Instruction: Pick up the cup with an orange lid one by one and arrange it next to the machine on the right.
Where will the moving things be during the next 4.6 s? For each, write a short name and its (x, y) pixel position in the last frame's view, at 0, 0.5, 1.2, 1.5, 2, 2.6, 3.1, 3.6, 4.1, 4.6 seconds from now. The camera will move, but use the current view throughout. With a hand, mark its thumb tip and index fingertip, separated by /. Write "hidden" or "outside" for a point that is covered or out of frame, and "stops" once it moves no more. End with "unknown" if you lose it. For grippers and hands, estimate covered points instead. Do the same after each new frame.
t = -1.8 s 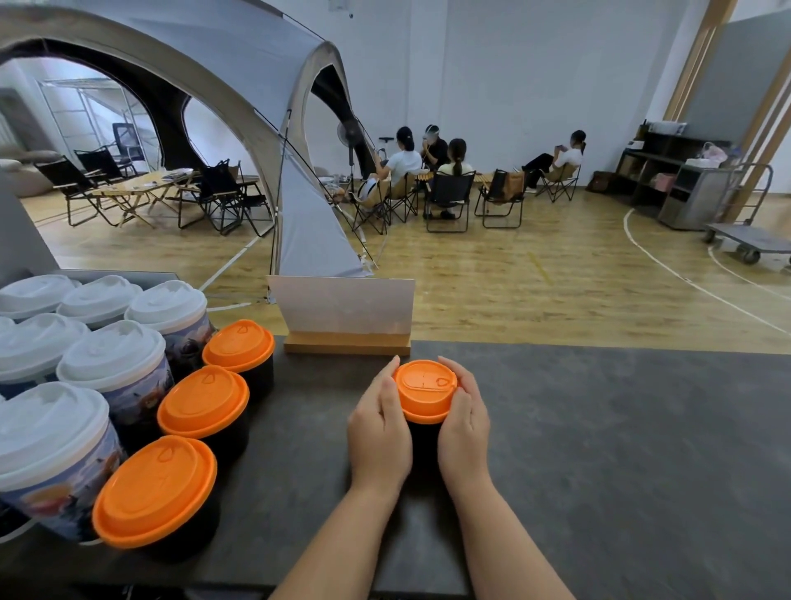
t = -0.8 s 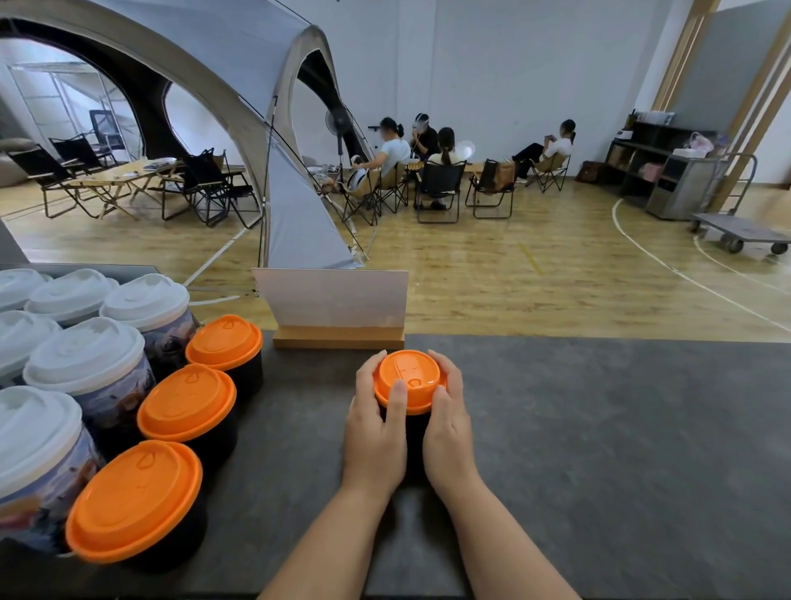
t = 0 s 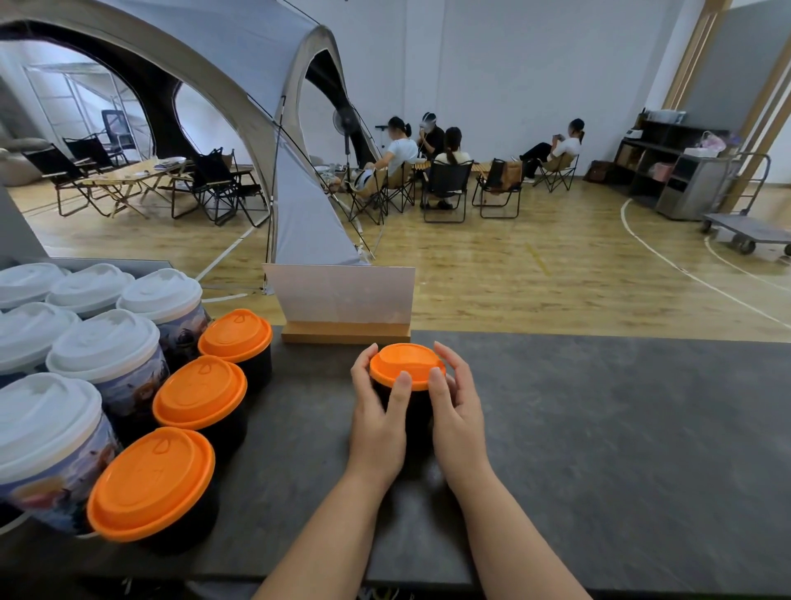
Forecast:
black cup with orange lid: (408, 386) (409, 387) (408, 369) (401, 372) (424, 368) (438, 371) (424, 364) (570, 419) outside outside
left hand: (406, 373)/(381, 345) (403, 362)/(391, 353) (390, 365)/(372, 335) (380, 365)/(377, 346) (423, 375)/(385, 337) (413, 380)/(393, 337) (400, 368)/(393, 344) (564, 438)/(535, 389) outside outside
right hand: (426, 364)/(429, 346) (433, 370)/(429, 351) (435, 372)/(440, 344) (431, 375)/(429, 352) (455, 369)/(458, 338) (470, 366)/(438, 357) (462, 365)/(457, 346) (602, 428)/(614, 407) outside outside

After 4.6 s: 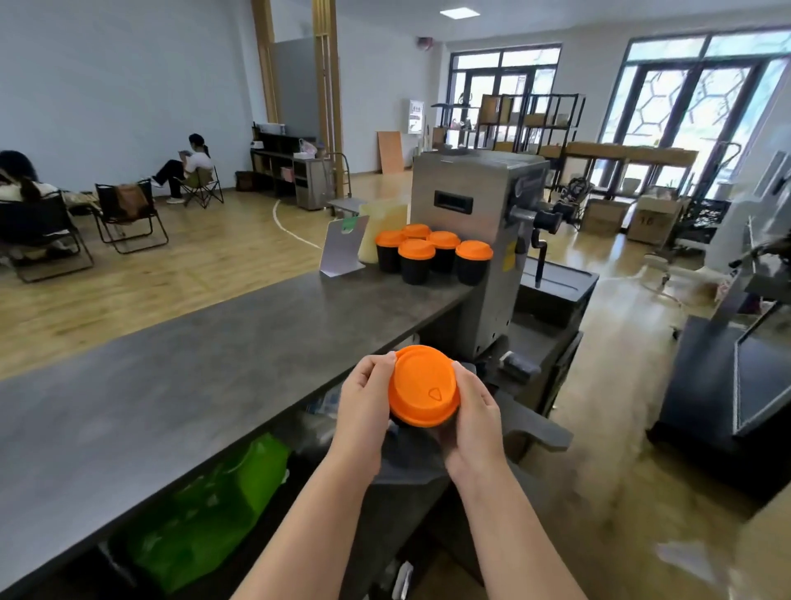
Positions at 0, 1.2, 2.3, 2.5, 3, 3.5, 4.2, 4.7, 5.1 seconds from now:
black cup with orange lid: (423, 387) (450, 272) hidden hidden hidden hidden hidden hidden hidden
left hand: (396, 353)/(406, 367) (430, 264)/(432, 265) outside unknown
right hand: (447, 362)/(440, 364) (466, 260)/(461, 259) outside unknown

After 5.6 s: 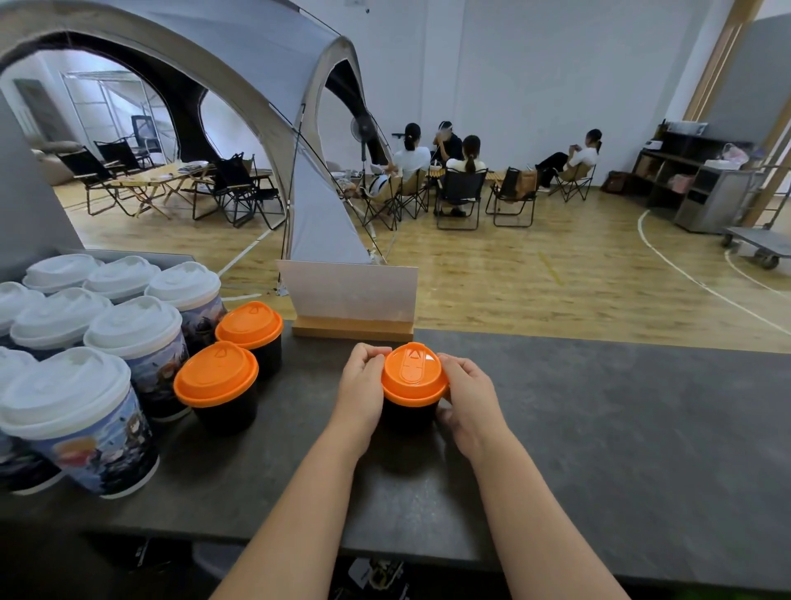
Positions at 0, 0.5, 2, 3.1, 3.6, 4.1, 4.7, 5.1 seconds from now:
black cup with orange lid: (413, 387) (418, 394) (415, 389) (410, 367) (420, 360) (406, 359) (461, 371) outside
left hand: (378, 348)/(391, 353) (383, 365)/(392, 351) (380, 370)/(389, 352) (384, 366)/(377, 344) (411, 367)/(389, 340) (380, 365)/(377, 336) (427, 375)/(416, 335) outside
right hand: (439, 356)/(430, 359) (442, 369)/(430, 359) (440, 369)/(429, 353) (431, 371)/(436, 342) (424, 370)/(445, 337) (423, 369)/(435, 339) (494, 364)/(483, 337) outside

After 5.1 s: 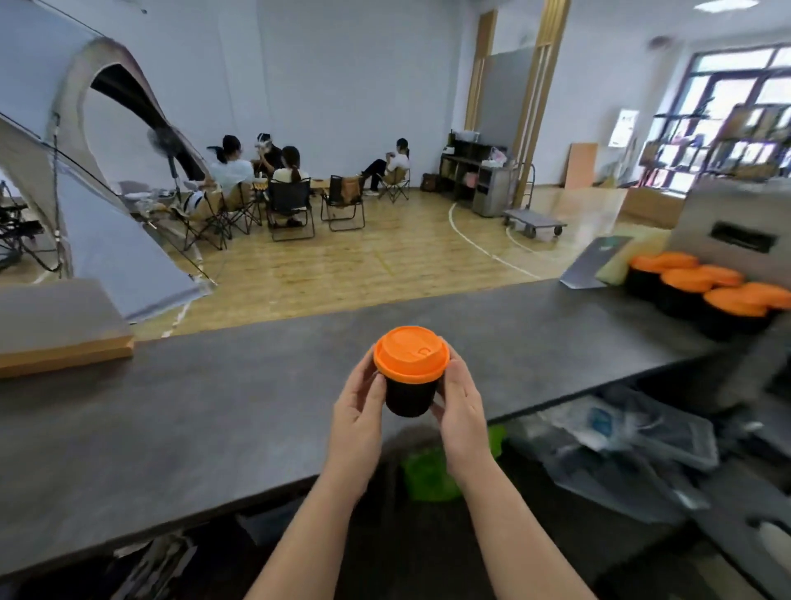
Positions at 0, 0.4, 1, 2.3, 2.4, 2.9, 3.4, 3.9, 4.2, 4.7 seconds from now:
black cup with orange lid: (412, 369) (622, 351) (637, 278) (655, 273) (655, 273) hidden hidden hidden hidden hidden
black cup with orange lid: outside outside outside outside outside outside outside outside outside (21, 414)
left hand: (385, 376)/(381, 345) (590, 358)/(588, 331) (616, 280)/(619, 271) (558, 304)/(565, 302) (538, 319)/(548, 315) (263, 436)/(285, 415) outside outside outside outside
right hand: (447, 359)/(431, 340) (652, 352)/(627, 338) (657, 276)/(649, 279) (625, 303)/(609, 301) (611, 312)/(592, 312) (381, 374)/(354, 383) outside outside outside (59, 383)/(25, 367)

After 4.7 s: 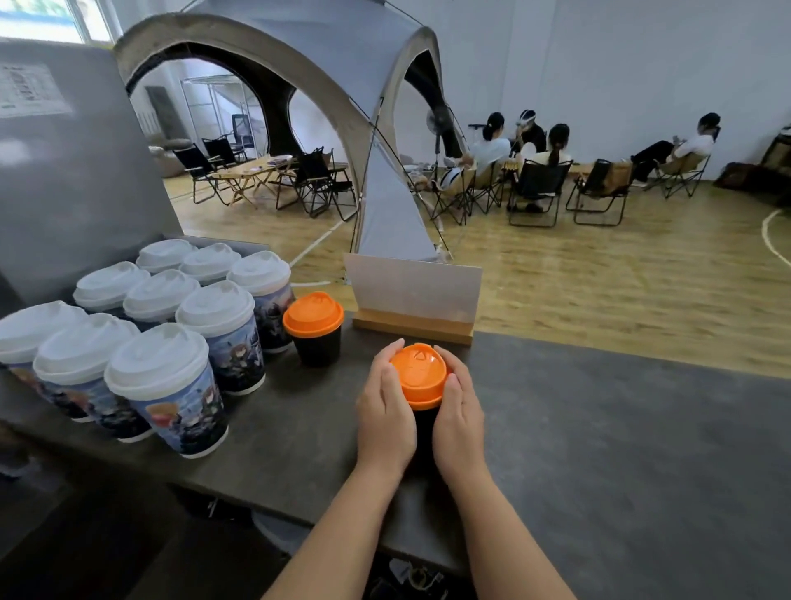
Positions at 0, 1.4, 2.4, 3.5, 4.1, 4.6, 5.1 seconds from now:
left hand: (387, 364)/(403, 339) (407, 375)/(416, 350) (397, 371)/(415, 351) (402, 372)/(412, 348) (433, 388)/(417, 348) (399, 372)/(405, 349) (393, 371)/(385, 346)
right hand: (448, 372)/(432, 350) (457, 384)/(449, 356) (459, 380)/(450, 357) (454, 383)/(447, 355) (433, 386)/(449, 350) (461, 379)/(452, 353) (446, 382)/(453, 352)

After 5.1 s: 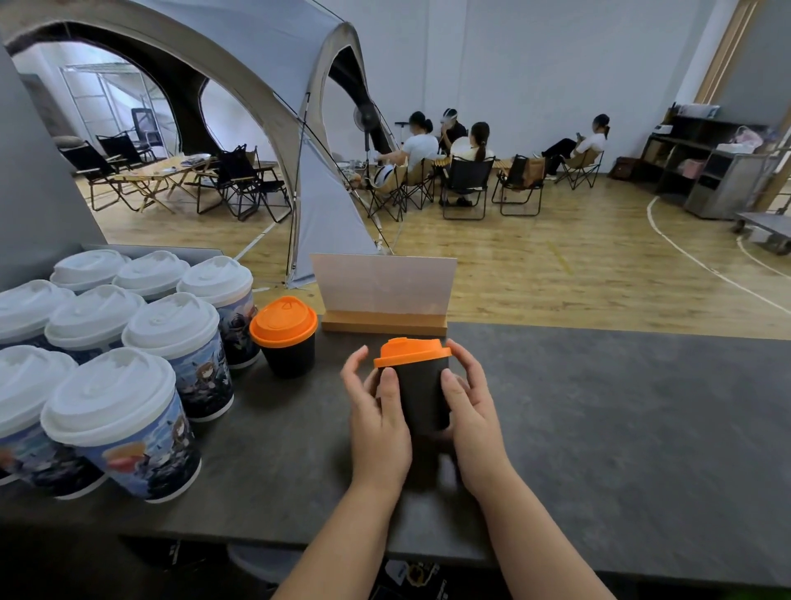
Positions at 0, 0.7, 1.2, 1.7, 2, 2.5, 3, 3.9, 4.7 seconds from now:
black cup with orange lid: (415, 384) (416, 374) (428, 362) (443, 370) (444, 369) (432, 367) (432, 370) (653, 439) outside
left hand: (389, 371)/(373, 347) (381, 365)/(391, 343) (403, 374)/(379, 336) (423, 383)/(404, 344) (435, 389)/(412, 345) (405, 374)/(396, 340) (417, 375)/(398, 345) (659, 448)/(611, 389) outside
right hand: (440, 375)/(442, 344) (443, 376)/(454, 337) (437, 379)/(456, 336) (445, 374)/(458, 339) (464, 363)/(457, 342) (463, 373)/(461, 340) (453, 368)/(458, 342) (701, 449)/(700, 415) outside

